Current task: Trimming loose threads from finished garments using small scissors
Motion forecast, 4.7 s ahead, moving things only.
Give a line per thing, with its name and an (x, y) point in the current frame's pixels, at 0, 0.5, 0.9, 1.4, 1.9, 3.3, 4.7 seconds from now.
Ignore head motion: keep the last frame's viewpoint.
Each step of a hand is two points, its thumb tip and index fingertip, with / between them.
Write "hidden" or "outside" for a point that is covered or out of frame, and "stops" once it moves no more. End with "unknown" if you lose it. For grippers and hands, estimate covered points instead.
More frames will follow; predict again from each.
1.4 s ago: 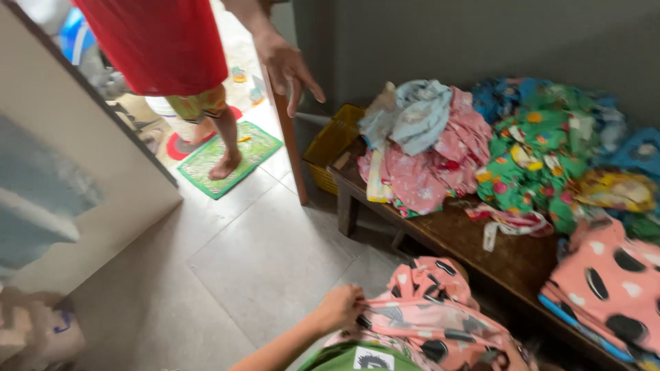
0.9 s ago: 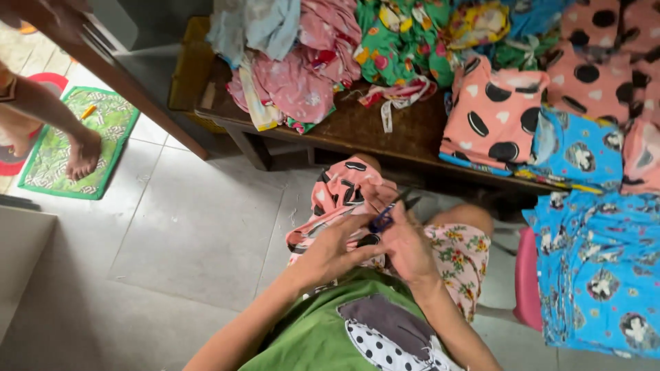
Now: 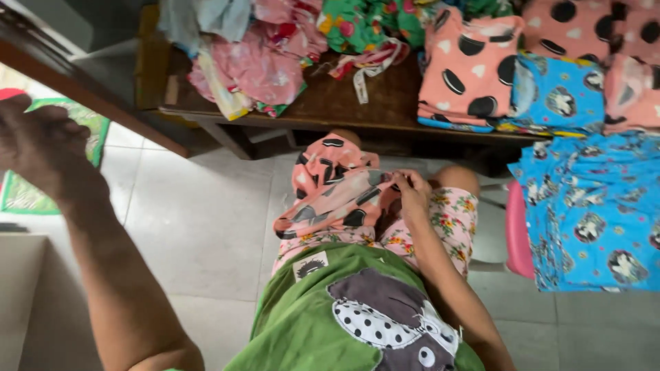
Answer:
pink cookie-print garment: (335, 191) (346, 194) (378, 196) (438, 137) (511, 111) (458, 142) (408, 179)
left hand: (21, 108)/(31, 105) (86, 127)/(84, 114) (321, 227)/(326, 220) outside unknown
right hand: (397, 176)/(395, 175) (429, 169)/(427, 168) (504, 123)/(501, 115) outside outside outside (607, 212)/(619, 208)

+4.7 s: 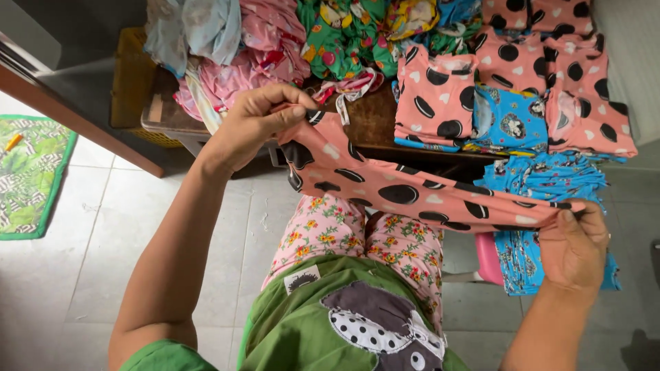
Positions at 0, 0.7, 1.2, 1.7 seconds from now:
pink cookie-print garment: (402, 185) (369, 204) (364, 205) (360, 202)
left hand: (303, 113)/(312, 111) (292, 228)/(298, 208) (284, 228)/(284, 218) (276, 219)/(277, 211)
right hand: (562, 213)/(571, 210) (380, 220)/(377, 212) (344, 217)/(346, 224) (338, 222)/(341, 226)

